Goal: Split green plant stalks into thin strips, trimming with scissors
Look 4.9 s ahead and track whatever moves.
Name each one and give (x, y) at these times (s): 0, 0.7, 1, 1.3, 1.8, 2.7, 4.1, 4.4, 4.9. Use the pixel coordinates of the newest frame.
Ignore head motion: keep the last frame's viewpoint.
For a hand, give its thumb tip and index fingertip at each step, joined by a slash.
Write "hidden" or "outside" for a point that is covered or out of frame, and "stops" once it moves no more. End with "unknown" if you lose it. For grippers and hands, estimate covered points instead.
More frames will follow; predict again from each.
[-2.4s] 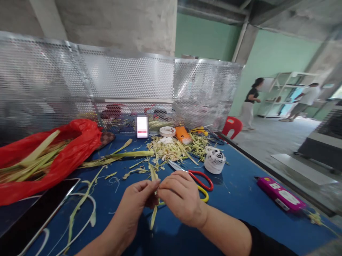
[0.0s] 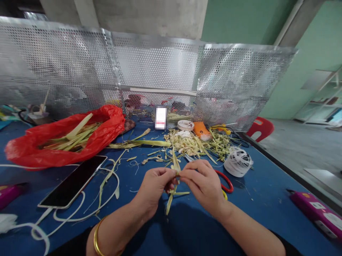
small folded green leaf piece: (176, 166) (180, 168) (178, 167) (180, 168) (182, 168) (176, 166) (181, 171) stops
left hand: (179, 170)/(177, 182) (182, 174)/(183, 185) (182, 175)/(180, 183) (182, 174)/(181, 183) (180, 176)/(181, 186) (178, 173)/(178, 182) (180, 175)/(182, 183) (183, 177)/(185, 180) (181, 174)/(183, 178)

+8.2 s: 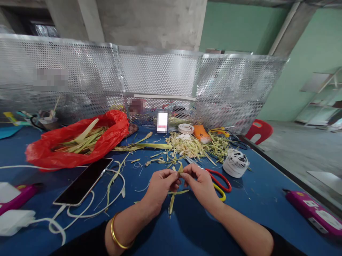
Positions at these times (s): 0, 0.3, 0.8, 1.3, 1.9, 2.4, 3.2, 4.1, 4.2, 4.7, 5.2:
left hand: (182, 172)/(181, 181) (182, 172)/(180, 180) (180, 172)/(181, 179) (180, 174)/(179, 177) (181, 173)/(178, 175) (178, 176)/(175, 175) (183, 175)/(182, 178) (180, 176)/(180, 182) (180, 175)/(181, 181) (179, 176)/(181, 183) (180, 179)/(186, 183)

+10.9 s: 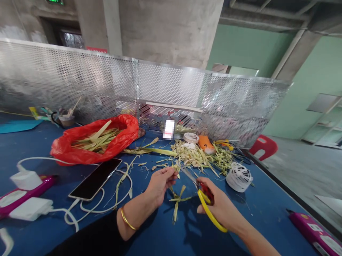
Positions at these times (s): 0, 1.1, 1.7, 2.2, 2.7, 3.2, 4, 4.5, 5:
small folded green leaf piece: (177, 172) (180, 176) (179, 175) (179, 174) (179, 175) (179, 175) (188, 174) (194, 173) (183, 164)
scissors with red and yellow handles: (202, 192) (198, 196) (203, 189) (207, 191) (207, 191) (207, 191) (207, 191) (207, 192) (217, 197)
left hand: (175, 168)/(175, 171) (183, 174)/(181, 180) (178, 172)/(178, 175) (178, 173)/(177, 176) (178, 173)/(177, 177) (179, 174)/(178, 178) (213, 198)/(211, 203) (194, 172)/(192, 176) (183, 162)/(180, 165)
right hand: (200, 207)/(197, 181) (196, 206)/(193, 185) (204, 193)/(201, 179) (227, 169)/(241, 163) (241, 180)/(231, 164) (218, 177)/(218, 181) (226, 213)/(220, 215) (220, 211)/(216, 197) (227, 210)/(217, 188)

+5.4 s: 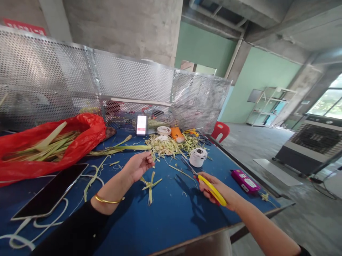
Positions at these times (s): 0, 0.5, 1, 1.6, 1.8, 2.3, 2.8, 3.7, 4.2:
small folded green leaf piece: (153, 154) (154, 156) (152, 156) (157, 161) (157, 160) (157, 160) (155, 178) (160, 164) (160, 164)
cross-shaped woven leaf figure: (150, 186) (150, 186) (150, 186) (150, 186) (150, 186) (150, 186) (150, 186) (161, 168) (160, 168)
scissors with red and yellow handles: (200, 180) (193, 168) (191, 178) (192, 173) stops
thin white string piece: hidden hidden hidden (159, 166) (159, 165) (162, 160) (165, 165) (165, 156) (165, 156)
left hand: (152, 153)/(148, 155) (153, 154)/(149, 156) (154, 159)/(151, 160) (159, 162)/(158, 165) (159, 161)/(158, 164) (160, 161)/(157, 165) (156, 180)/(157, 182) (161, 163)/(160, 165) (161, 163)/(160, 165)
right hand: (198, 182)/(196, 178) (185, 166)/(189, 168) (184, 174)/(181, 170) (160, 165)/(161, 171) (165, 158)/(162, 161) (170, 155)/(171, 159) (171, 165)/(170, 170) (161, 166)/(162, 166) (163, 165)/(161, 166)

